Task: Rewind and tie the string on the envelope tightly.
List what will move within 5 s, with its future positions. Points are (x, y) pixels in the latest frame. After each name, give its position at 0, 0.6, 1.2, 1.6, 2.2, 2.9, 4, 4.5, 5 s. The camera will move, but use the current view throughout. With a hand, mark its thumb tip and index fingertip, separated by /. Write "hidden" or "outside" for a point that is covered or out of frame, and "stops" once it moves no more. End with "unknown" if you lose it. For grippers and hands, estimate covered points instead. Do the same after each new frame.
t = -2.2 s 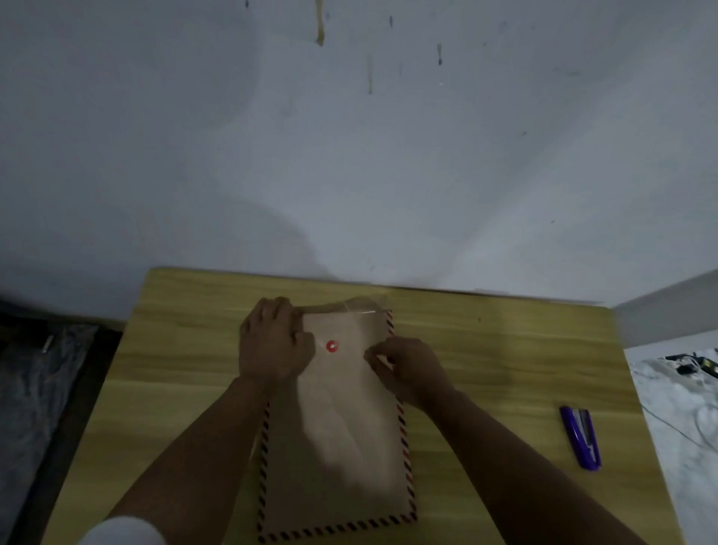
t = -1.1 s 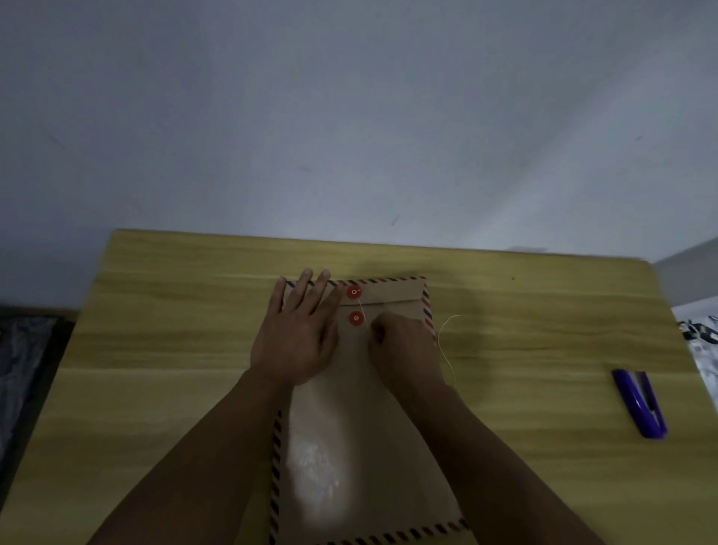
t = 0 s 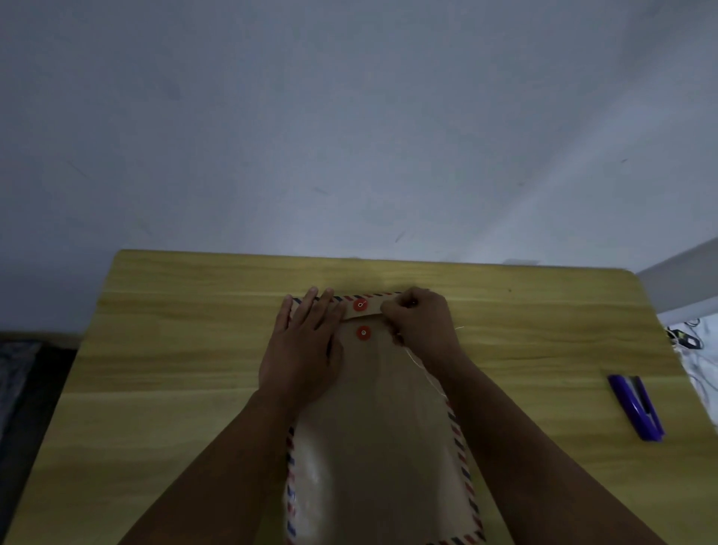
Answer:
thin white envelope string: (387, 321) (373, 331) (361, 315) (371, 322) (361, 323) (364, 323) (364, 320) (362, 324) (372, 332)
right hand: (386, 308)/(394, 316) (382, 342)/(374, 342) (353, 323)/(345, 325) (378, 319)/(375, 319) (351, 289)/(354, 286) (388, 369)/(381, 342) (366, 294)/(369, 296) (365, 325)/(367, 329) (393, 377)/(394, 370)

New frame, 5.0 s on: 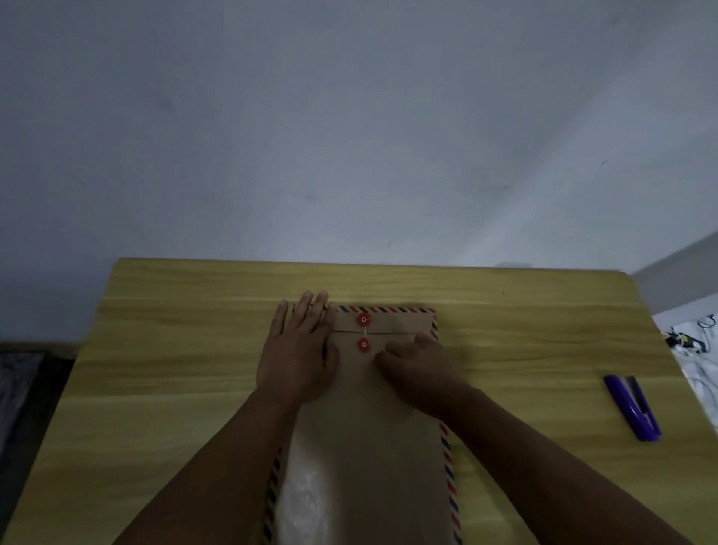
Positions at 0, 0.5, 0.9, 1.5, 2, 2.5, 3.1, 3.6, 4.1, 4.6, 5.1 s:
thin white envelope string: (366, 336) (365, 344) (373, 358) (362, 333) (368, 333) (376, 335) (353, 328) (361, 334) (360, 336) (370, 351) (363, 336)
left hand: (329, 341)/(329, 308) (345, 370)/(329, 313) (352, 375)/(328, 310) stops
right hand: (387, 380)/(388, 372) (380, 389)/(382, 378) (392, 381)/(392, 371) (361, 304)/(360, 303) (394, 307)/(387, 308) (393, 315)/(395, 311) (342, 311)/(352, 314) (369, 340)/(372, 341) (354, 358)/(355, 359) (389, 360)/(387, 358) (413, 370)/(440, 344)

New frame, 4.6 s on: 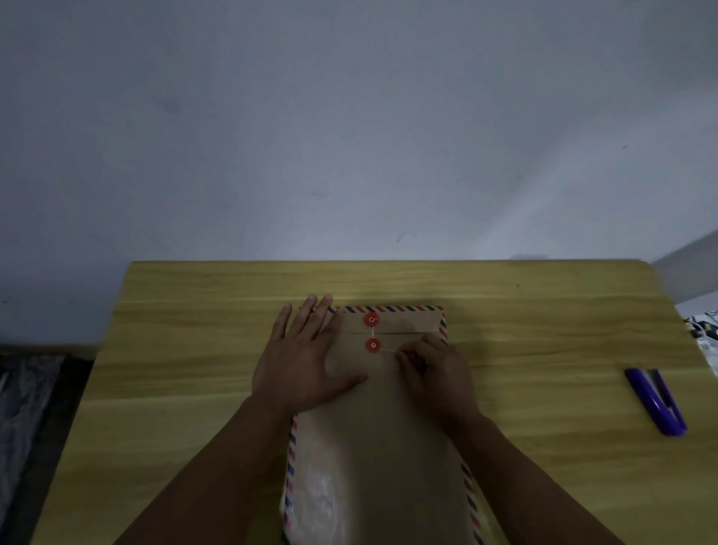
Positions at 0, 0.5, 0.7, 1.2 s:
brown envelope with striped border: (375, 426) (375, 426) (376, 424) (431, 409)
thin white envelope string: (383, 348) (375, 333) (375, 333) hidden
left hand: (363, 372)/(339, 306) (363, 371)/(338, 308) (368, 368)/(341, 305) (463, 353)/(454, 331)
right hand: (402, 356)/(400, 355) (427, 366)/(453, 339) (437, 388)/(436, 369) (439, 344)/(417, 339)

